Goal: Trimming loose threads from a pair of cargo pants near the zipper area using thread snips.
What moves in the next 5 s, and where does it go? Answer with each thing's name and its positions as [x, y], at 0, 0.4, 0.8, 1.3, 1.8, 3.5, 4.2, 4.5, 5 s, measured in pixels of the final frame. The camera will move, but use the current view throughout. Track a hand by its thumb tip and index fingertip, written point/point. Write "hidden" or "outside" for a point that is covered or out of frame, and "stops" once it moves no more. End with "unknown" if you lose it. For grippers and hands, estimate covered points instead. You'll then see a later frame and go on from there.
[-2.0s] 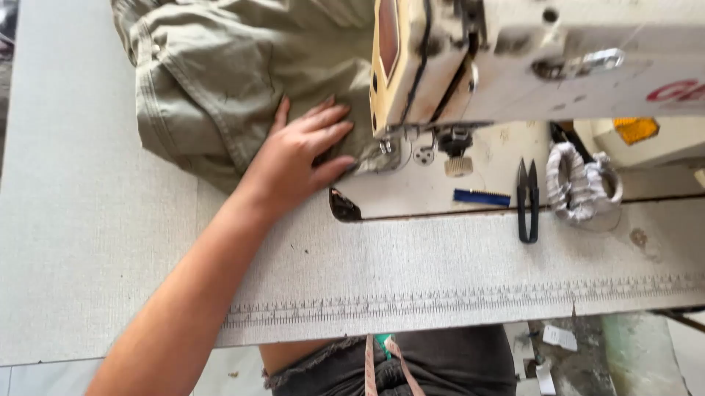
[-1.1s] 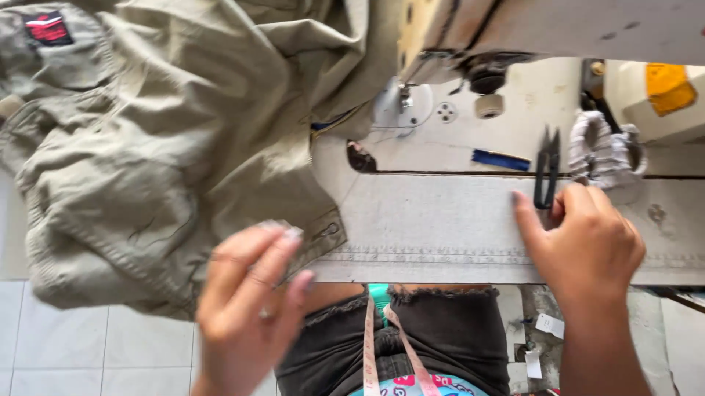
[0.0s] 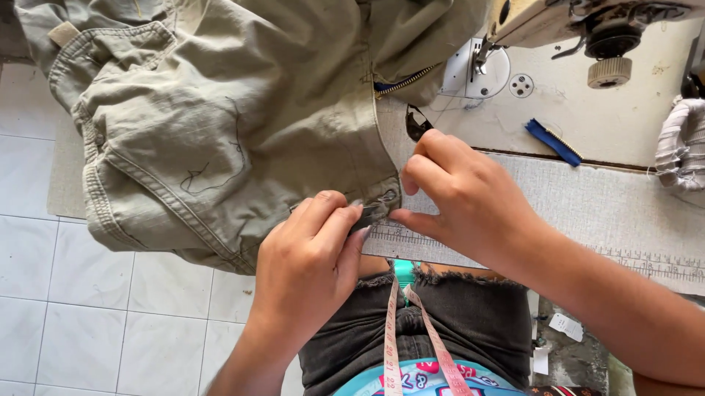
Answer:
olive green cargo pants: [237, 121] [236, 119] [235, 124] [246, 112] [246, 120] hidden [206, 127] [256, 136] [252, 120]
black thread snips: [358, 218] [352, 235] [354, 240] [227, 220] hidden [499, 146] [516, 164] [524, 172] [524, 172]
left hand: [357, 226]/[356, 214] [377, 256]/[358, 214] [375, 254]/[349, 225] [254, 221]/[225, 183] [279, 203]/[273, 214] unknown
right hand: [398, 215]/[418, 187] [436, 182]/[422, 149] [383, 212]/[393, 203] [321, 178]/[297, 180] [372, 155]/[360, 160] [528, 211]/[509, 171] [424, 238]/[415, 206] [442, 244]/[417, 219] [338, 138]/[340, 146]

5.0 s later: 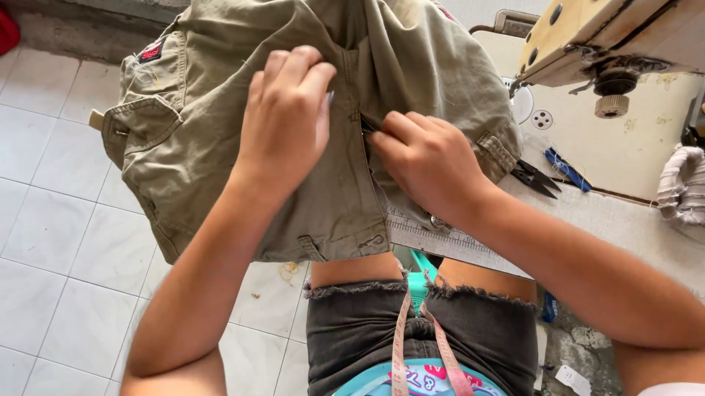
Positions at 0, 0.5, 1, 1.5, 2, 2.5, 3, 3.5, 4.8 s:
olive green cargo pants: [314, 121] [318, 120] [319, 126] [316, 121] [310, 112] [319, 115] [325, 109] [317, 103] [336, 120]
left hand: [323, 95]/[331, 76] [339, 74]/[341, 66] [324, 53]/[323, 52] [346, 84]/[346, 58] [325, 62]/[339, 35] [335, 59]/[349, 38] [361, 36]/[352, 23] [351, 41]/[349, 19] [355, 196]/[374, 170]
right hand: [385, 141]/[386, 148] [354, 132]/[361, 137] [360, 116]/[375, 138] [363, 118]/[365, 126] [353, 76]/[360, 96] [361, 117]/[360, 103] [363, 99]/[359, 107] [369, 135]/[370, 140] [393, 168]/[386, 167]

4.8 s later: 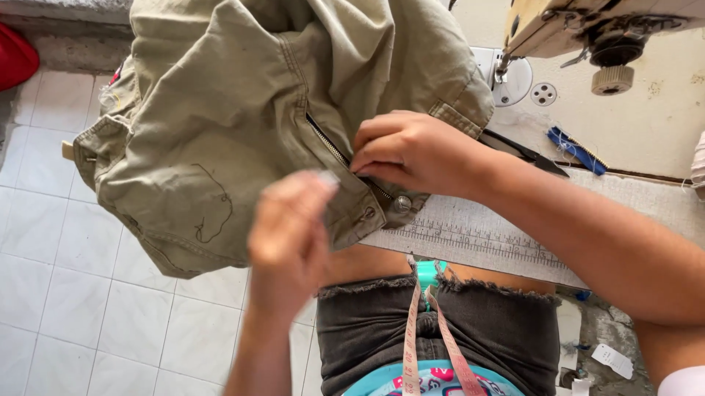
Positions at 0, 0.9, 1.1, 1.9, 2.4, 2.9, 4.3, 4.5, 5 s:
olive green cargo pants: [281, 126] [294, 118] [293, 111] [299, 134] [303, 163] [313, 150] [311, 161] [308, 162] [303, 164]
left hand: [311, 206]/[329, 176] [314, 90]/[279, 36] [321, 190]/[282, 139] [374, 268]/[378, 257] [379, 262]/[386, 239] [401, 261]/[412, 244] [390, 256]/[389, 257] [380, 251]/[379, 250] [376, 238]/[383, 245]
right hand: [358, 169]/[352, 168] [375, 178]/[367, 186] [410, 169]/[389, 171] [442, 248]/[408, 232] [431, 225]/[388, 206] [426, 219]/[400, 193] [409, 237]/[394, 233] [405, 233]/[399, 227] [409, 239]/[400, 233]

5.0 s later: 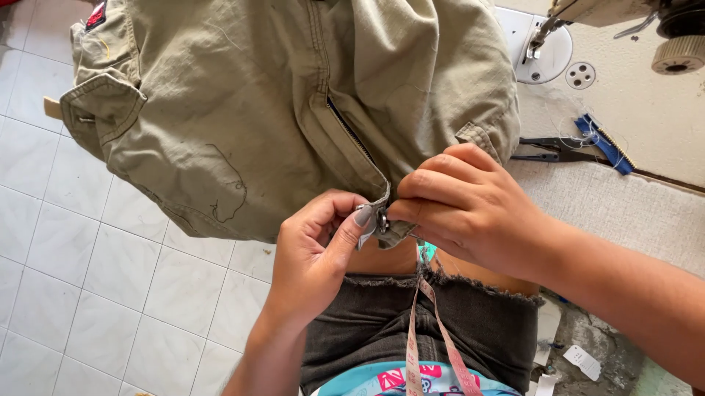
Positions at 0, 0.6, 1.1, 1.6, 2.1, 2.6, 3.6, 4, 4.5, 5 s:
olive green cargo pants: [292, 116] [288, 111] [295, 103] [295, 88] [281, 94] [303, 78] [311, 73] [298, 77] [295, 79] [278, 71]
left hand: [365, 210]/[372, 220] [365, 221]/[368, 225] [375, 239]/[375, 235] [327, 16]/[314, 3] [306, 14]/outside [324, 94]/[338, 106] [333, 75]/[332, 84] [330, 58]/[351, 63] [338, 59]/[337, 61] [345, 151]/[334, 133]
right hand: [401, 217]/[392, 209] [395, 221]/[372, 207] [389, 219]/[387, 216] [378, 230]/[357, 172] [381, 217]/[363, 156] [372, 157]/[378, 152] [379, 166]/[378, 141] [377, 181]/[350, 132] [377, 191]/[350, 145] [485, 236]/[479, 228]

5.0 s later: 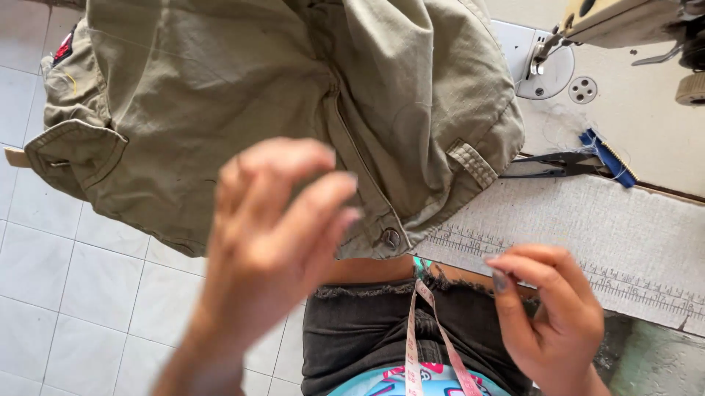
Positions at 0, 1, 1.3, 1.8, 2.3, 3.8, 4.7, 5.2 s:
olive green cargo pants: [281, 121] [291, 116] [297, 121] [301, 121] [302, 126] [299, 124] [290, 114] [288, 112]
left hand: [356, 201]/[343, 182] [376, 279]/[373, 273] [377, 278]/[376, 269] [397, 268]/[384, 249] [394, 266]/[393, 261] [378, 244]/[377, 233] [270, 197]/[269, 200] [377, 270]/[341, 243]
right hand: [498, 271]/[490, 262] [400, 258]/[395, 258] [407, 260]/[396, 248] [417, 254]/[407, 244] [423, 250]/[414, 245] [416, 231]/[413, 229] [433, 229]/[421, 226] [402, 257]/[431, 273]

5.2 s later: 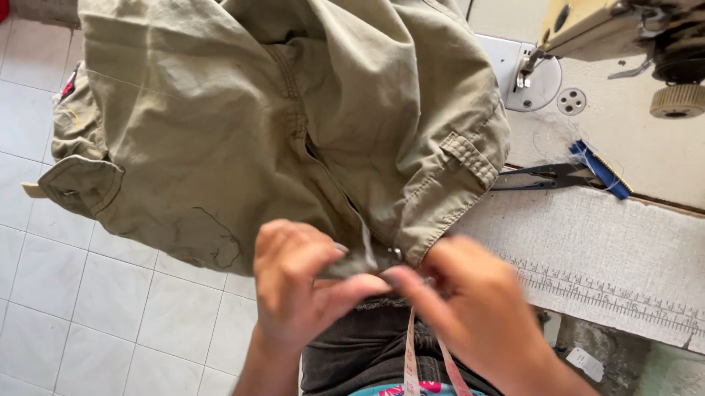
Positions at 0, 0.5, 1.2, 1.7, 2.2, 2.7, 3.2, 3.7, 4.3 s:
olive green cargo pants: [284, 126] [272, 136] [259, 148] [259, 146] [267, 157] [277, 146] [303, 142] [325, 151] [326, 153]
left hand: [372, 279]/[337, 252] [340, 286]/[342, 270] [362, 301]/[341, 274] [341, 291]/[334, 284] [397, 339]/[379, 334] [273, 299]/[270, 283] [292, 241]/[251, 224] [395, 292]/[382, 277] [426, 285]/[425, 262]
right hand: [399, 266]/[428, 283] [366, 248]/[351, 224] [362, 250]/[359, 250] [355, 261]/[342, 259] [339, 177]/[332, 189] [347, 155]/[348, 155] [357, 206]/[343, 174] [361, 196]/[348, 163] [368, 178]/[354, 161]

